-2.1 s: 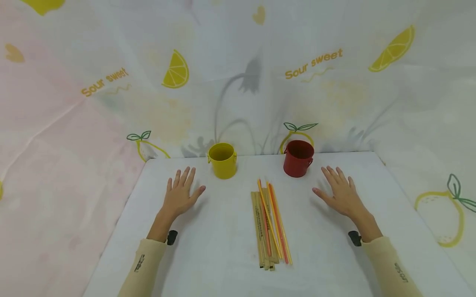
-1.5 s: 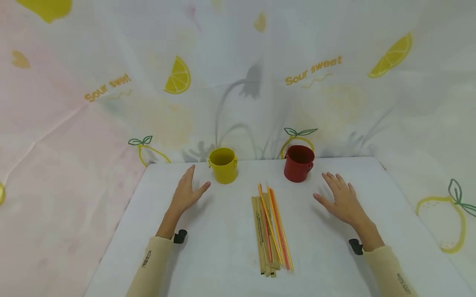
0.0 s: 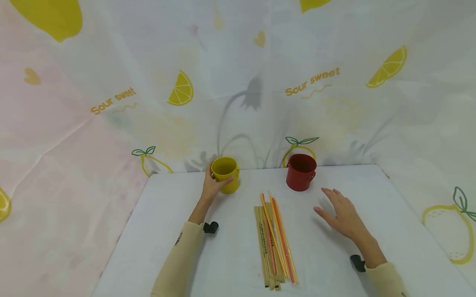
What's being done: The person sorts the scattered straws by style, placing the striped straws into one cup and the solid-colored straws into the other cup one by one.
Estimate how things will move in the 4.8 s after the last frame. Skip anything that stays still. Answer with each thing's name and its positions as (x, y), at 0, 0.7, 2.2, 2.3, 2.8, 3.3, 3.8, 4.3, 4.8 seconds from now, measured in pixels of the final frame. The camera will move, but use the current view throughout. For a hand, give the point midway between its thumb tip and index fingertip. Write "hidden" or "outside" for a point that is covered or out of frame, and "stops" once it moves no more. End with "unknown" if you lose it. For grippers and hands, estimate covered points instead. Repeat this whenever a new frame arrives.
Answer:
brown paper-wrapped straw: (277, 241) (277, 241) (277, 241) (277, 241) (277, 241) (275, 241) (275, 241) (277, 241) (278, 229)
right hand: (315, 201) (305, 203) (271, 223) (270, 224) (269, 226) (269, 229) (269, 230) (269, 229) (271, 218)

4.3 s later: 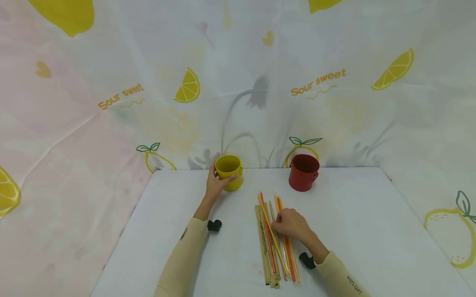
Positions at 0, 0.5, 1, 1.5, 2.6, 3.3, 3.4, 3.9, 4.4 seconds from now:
brown paper-wrapped straw: (278, 239) (280, 228) (276, 204) (264, 177) (250, 148) (245, 153) (243, 155) (238, 164) (234, 167)
right hand: (271, 227) (273, 216) (269, 197) (261, 179) (247, 148) (241, 154) (241, 156) (234, 166) (231, 170)

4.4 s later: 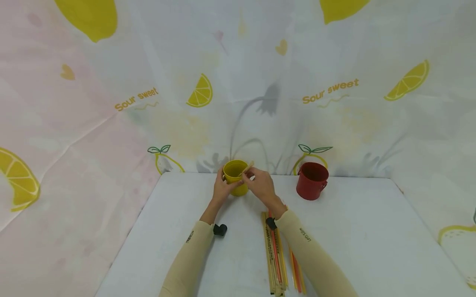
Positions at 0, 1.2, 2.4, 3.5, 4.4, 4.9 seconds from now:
right hand: (239, 175) (243, 182) (256, 206) (267, 218) (270, 224) (273, 224)

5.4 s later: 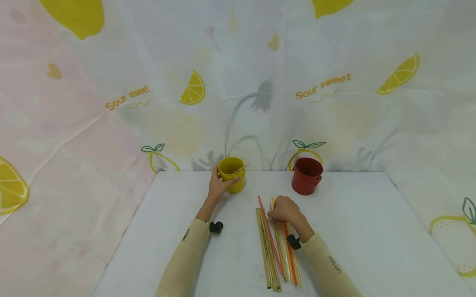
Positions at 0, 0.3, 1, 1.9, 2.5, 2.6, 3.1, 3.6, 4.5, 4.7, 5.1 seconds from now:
brown paper-wrapped straw: (277, 242) (277, 233) (272, 207) (260, 180) (255, 161) (254, 160) (251, 157) (247, 159) (244, 161) (242, 164) (242, 166)
right hand: (270, 218) (270, 210) (266, 190) (262, 164) (259, 152) (259, 151) (258, 148) (250, 152) (245, 158) (243, 161) (243, 164)

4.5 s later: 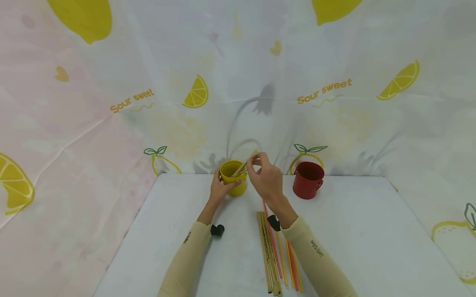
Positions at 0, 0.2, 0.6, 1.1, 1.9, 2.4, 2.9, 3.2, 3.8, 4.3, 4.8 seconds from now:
right hand: (247, 161) (245, 164) (245, 167) (246, 168) (248, 173) (246, 180) (245, 190) (247, 198) (252, 213) (260, 227) (262, 230)

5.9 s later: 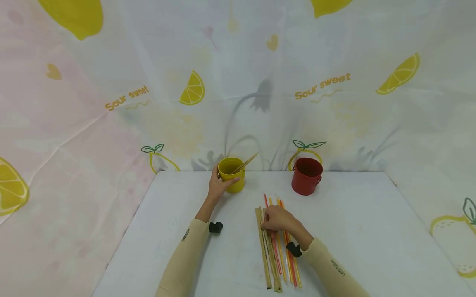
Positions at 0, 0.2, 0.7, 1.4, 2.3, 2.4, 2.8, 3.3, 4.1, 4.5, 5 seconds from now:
brown paper-wrapped straw: (269, 247) (268, 244) (269, 230) (265, 195) (257, 162) (256, 159) (253, 151) (250, 150) (247, 159) (245, 163) (245, 162)
right hand: (260, 229) (260, 227) (261, 214) (260, 188) (254, 157) (254, 155) (253, 148) (250, 146) (247, 156) (245, 163) (242, 166)

